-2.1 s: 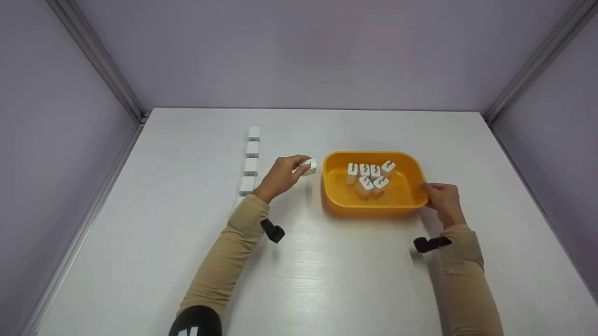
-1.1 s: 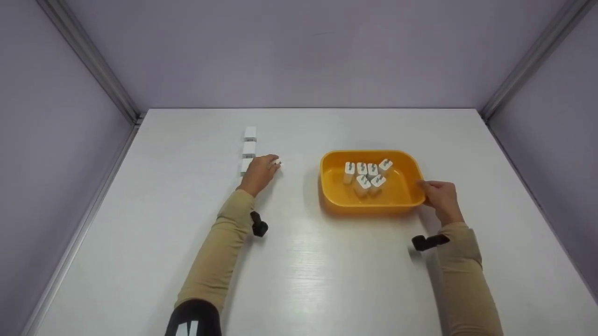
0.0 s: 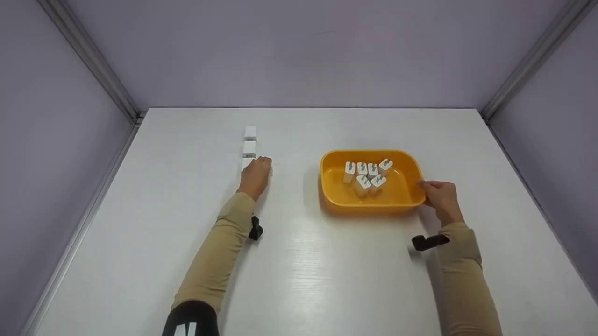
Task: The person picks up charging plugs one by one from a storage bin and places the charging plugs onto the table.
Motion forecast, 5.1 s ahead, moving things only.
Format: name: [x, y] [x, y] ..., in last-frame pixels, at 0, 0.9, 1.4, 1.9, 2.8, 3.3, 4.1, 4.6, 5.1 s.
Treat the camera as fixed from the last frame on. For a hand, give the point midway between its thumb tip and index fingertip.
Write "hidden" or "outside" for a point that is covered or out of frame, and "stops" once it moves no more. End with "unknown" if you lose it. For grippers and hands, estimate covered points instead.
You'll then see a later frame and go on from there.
left hand: [267, 164] [265, 166] [273, 166] [294, 168] [338, 171] [349, 168] [347, 169] [353, 173] [353, 177]

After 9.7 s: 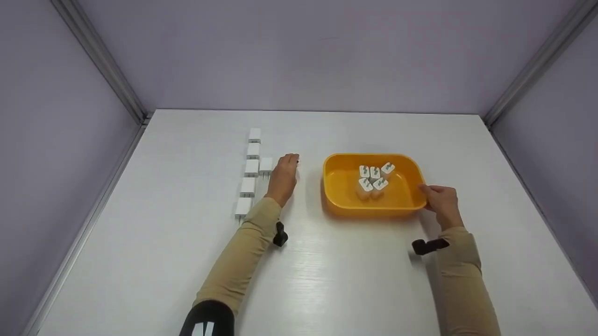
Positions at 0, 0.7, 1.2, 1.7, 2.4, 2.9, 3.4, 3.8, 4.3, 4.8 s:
white charging plug: [297, 166] [294, 169] [292, 168] [292, 171] hidden hidden [283, 165] stops
left hand: [296, 161] [292, 162] [289, 163] [289, 166] [285, 170] [296, 166] [316, 166] [331, 171] [354, 178] [363, 183]

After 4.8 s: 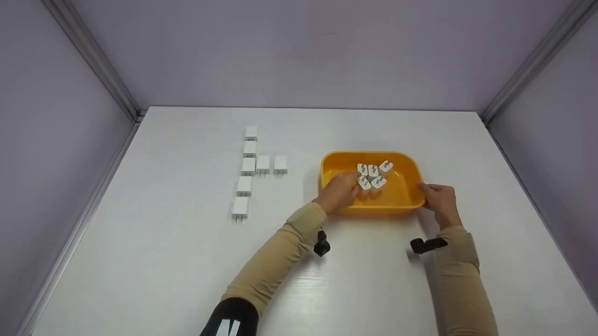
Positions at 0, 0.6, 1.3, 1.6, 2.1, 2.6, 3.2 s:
white charging plug: [363, 183] [365, 187] [367, 191] [366, 191] [366, 188] [363, 178] [350, 161]
left hand: [361, 181] [362, 183] [368, 186] [369, 188] [369, 184] [362, 176] [350, 161]

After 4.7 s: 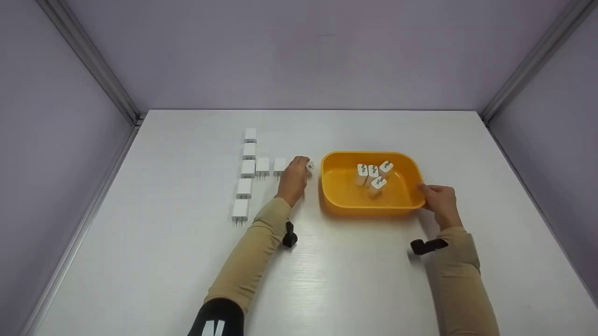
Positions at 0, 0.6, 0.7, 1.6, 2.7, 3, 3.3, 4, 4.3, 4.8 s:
left hand: [308, 163] [306, 165] [307, 165] [307, 169] [321, 164] [332, 166] [340, 169] [348, 179] [356, 178] [366, 171]

